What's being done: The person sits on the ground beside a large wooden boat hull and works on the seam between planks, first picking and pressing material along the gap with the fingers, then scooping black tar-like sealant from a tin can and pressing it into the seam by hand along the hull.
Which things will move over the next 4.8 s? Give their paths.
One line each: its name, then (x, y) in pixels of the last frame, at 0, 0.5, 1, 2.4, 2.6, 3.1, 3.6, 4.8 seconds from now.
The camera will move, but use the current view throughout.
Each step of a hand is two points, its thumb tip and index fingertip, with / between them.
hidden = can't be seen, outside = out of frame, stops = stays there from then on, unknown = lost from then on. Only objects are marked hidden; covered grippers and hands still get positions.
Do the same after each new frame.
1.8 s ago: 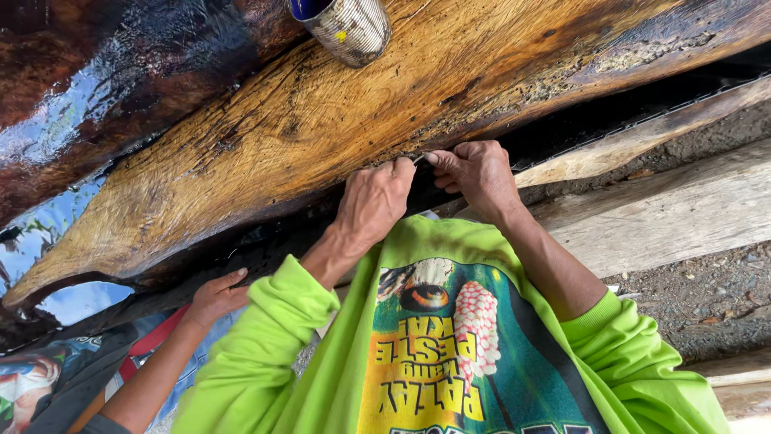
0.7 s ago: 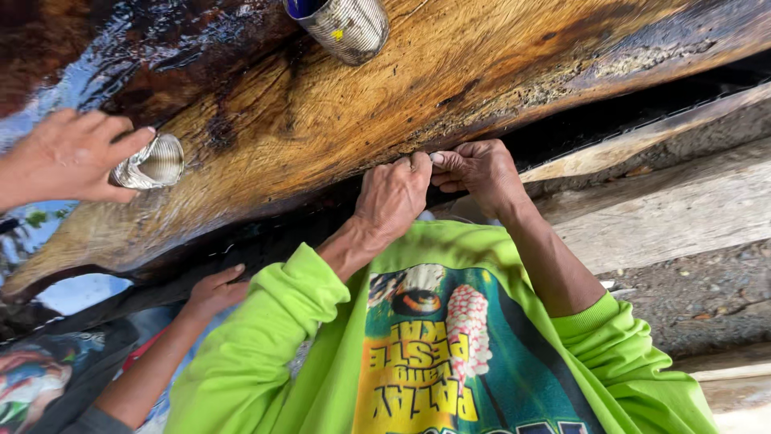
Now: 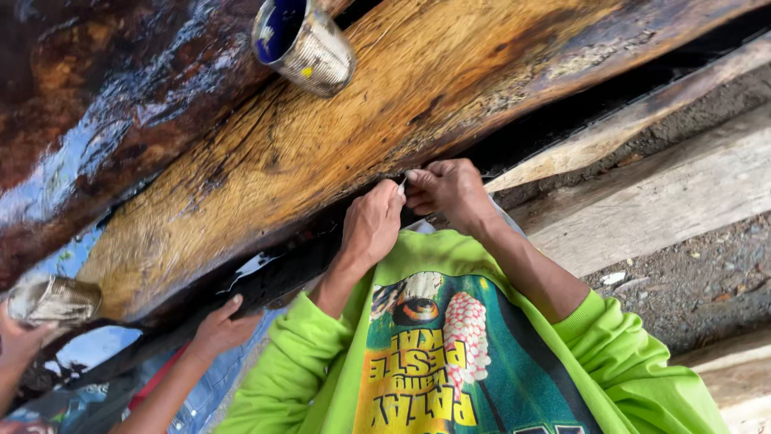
thin metal scraper blade: (402, 184) (417, 143) hidden (451, 131) (455, 127) (461, 116) (442, 128) (470, 103)
left hand: (399, 191)/(396, 195) (411, 151)/(401, 161) (411, 141)/(407, 142) (447, 150)/(434, 160) (454, 143)/(442, 156) (438, 118)/(432, 119) (418, 147)/(409, 156) (466, 118)/(450, 131)
right hand: (411, 172)/(410, 185) (431, 134)/(426, 152) (440, 121)/(433, 141) (463, 122)/(456, 136) (466, 120)/(459, 133) (472, 110)/(465, 124) (471, 113)/(464, 130) (485, 96)/(473, 113)

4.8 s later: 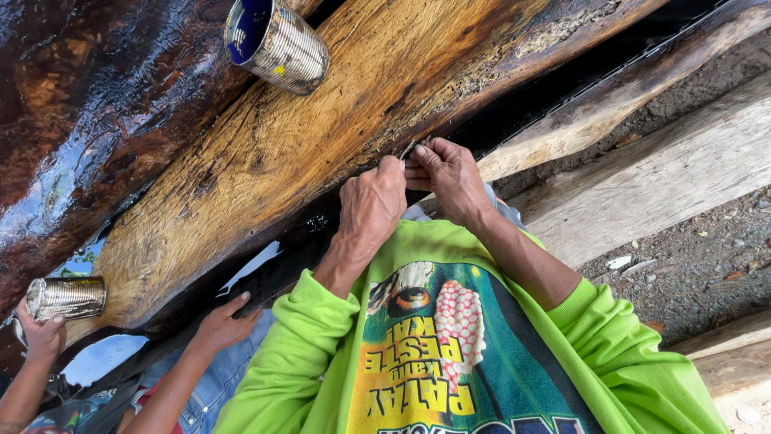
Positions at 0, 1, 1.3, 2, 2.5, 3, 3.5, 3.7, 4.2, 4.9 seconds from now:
thin metal scraper blade: (406, 152) (414, 134) (409, 144) (408, 144) (407, 132) (408, 131) (413, 144) (410, 135) (409, 129) (454, 158)
left hand: (401, 166)/(391, 176) (400, 147)/(394, 150) (404, 163)/(400, 146) (403, 150)/(404, 160) (405, 142)/(398, 152) (394, 144)/(392, 151) (411, 154)/(407, 162) (395, 151)/(393, 153) (389, 141)/(384, 141) (405, 132)/(402, 132)
right hand: (419, 144)/(411, 157) (426, 128)/(417, 143) (422, 127)/(419, 144) (417, 124)/(415, 141) (420, 116)/(413, 132) (420, 114)/(416, 133) (419, 123)/(415, 139) (421, 121)/(416, 139) (421, 119)/(415, 135) (431, 117)/(424, 129)

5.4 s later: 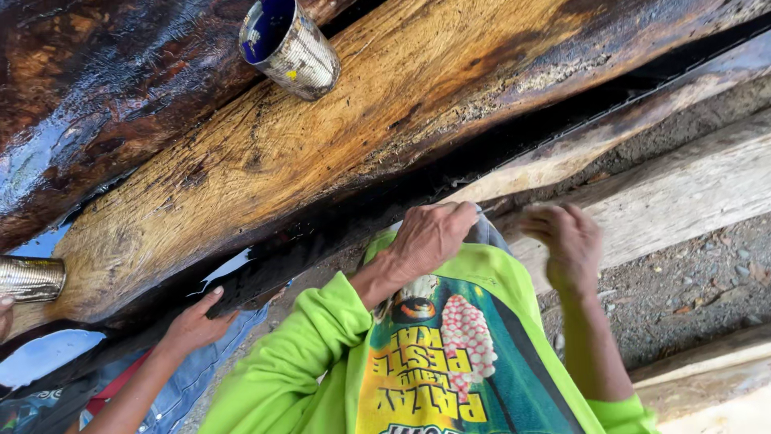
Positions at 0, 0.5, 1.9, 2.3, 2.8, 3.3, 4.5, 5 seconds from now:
thin metal scraper blade: (484, 210) (467, 188) (412, 167) (413, 162) (421, 165) (426, 152) hidden hidden
left hand: (471, 218)/(464, 219) (459, 198)/(454, 194) (400, 180)/(399, 173) (407, 177)/(402, 170) (423, 171)/(413, 180) (423, 166)/(413, 173) (417, 163)/(408, 166) (430, 140)/(426, 139)
right hand: (555, 207)/(538, 208) (683, 269)/(667, 271) (714, 257)/(680, 267) (506, 190)/(498, 181) (425, 161)/(418, 168) (424, 150)/(418, 162) (431, 136)/(425, 155) (441, 143)/(429, 151)

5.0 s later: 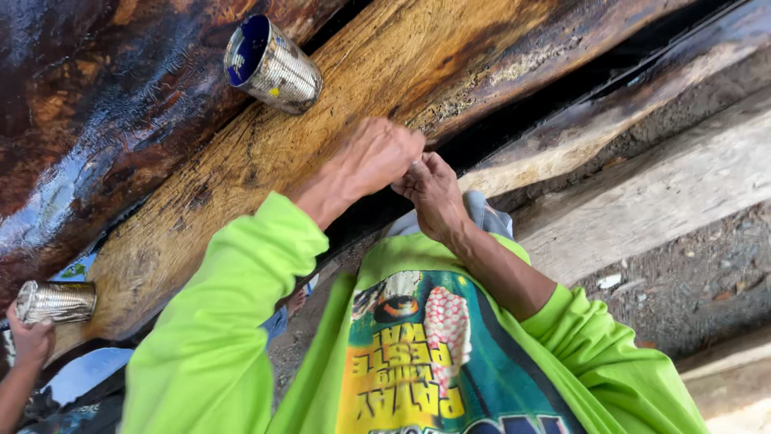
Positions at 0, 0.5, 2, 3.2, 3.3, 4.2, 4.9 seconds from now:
thin metal scraper blade: hidden (379, 158) (390, 179) (402, 162) (397, 157) (403, 154) (403, 154)
left hand: (402, 149)/(398, 148) (369, 170)/(358, 176) (380, 195)/(377, 192) (395, 177)/(391, 176) (396, 175)/(390, 174) (402, 171)/(393, 175) (400, 166)/(391, 172)
right hand: (413, 151)/(404, 159) (414, 144)/(407, 155) (457, 177)/(444, 180) (762, 177)/(747, 176) (699, 168)/(698, 165) (415, 170)/(407, 159) (414, 170)/(406, 157)

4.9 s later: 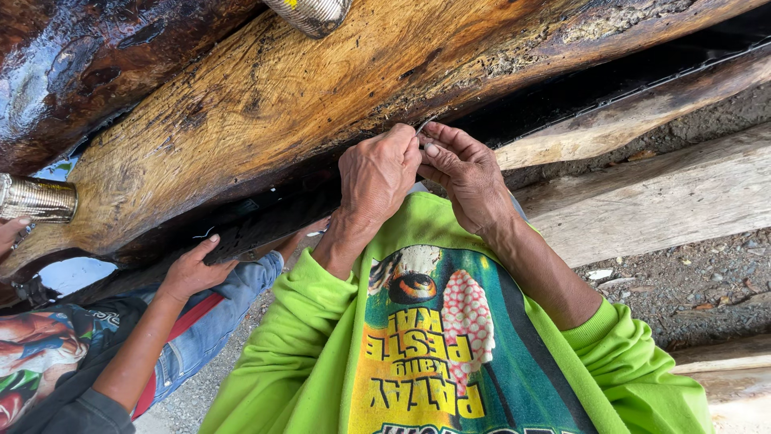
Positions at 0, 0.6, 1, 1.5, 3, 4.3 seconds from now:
thin metal scraper blade: (423, 127) (426, 123) (430, 117) (436, 116) (433, 107) hidden
left hand: (417, 142)/(406, 145) (418, 143)/(413, 137) (425, 133)/(417, 135) (426, 132)/(422, 128) (426, 118)/(413, 129) (411, 94)/(406, 97)
right hand: (431, 147)/(425, 129) (433, 142)/(427, 128) (438, 136)/(432, 120) (444, 133)/(441, 121) (442, 129)/(435, 113) (455, 109)/(440, 107)

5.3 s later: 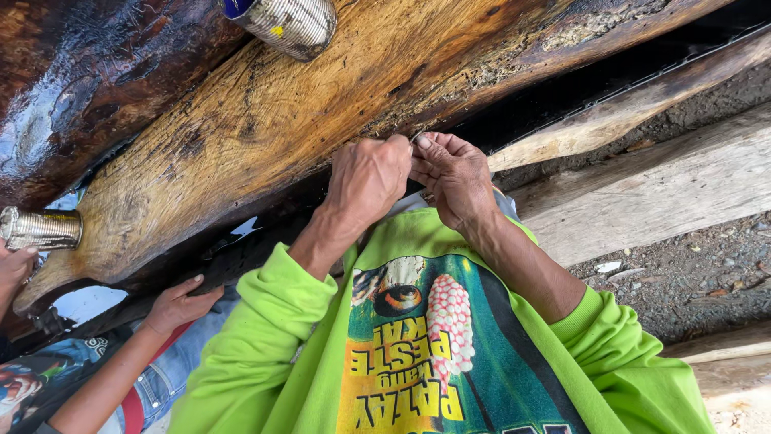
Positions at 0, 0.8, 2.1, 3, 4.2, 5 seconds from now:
thin metal scraper blade: (417, 136) (418, 130) (413, 155) (381, 174) (359, 166) (405, 151)
left hand: (408, 149)/(395, 163) (404, 144)/(397, 150) (404, 167)/(399, 158) (374, 187)/(365, 177) (359, 180)/(352, 172) (399, 169)/(395, 162)
right hand: (426, 138)/(420, 143) (422, 136)/(417, 140) (434, 156)/(432, 146) (404, 171)/(399, 163) (518, 200)/(522, 191) (545, 176)/(550, 162)

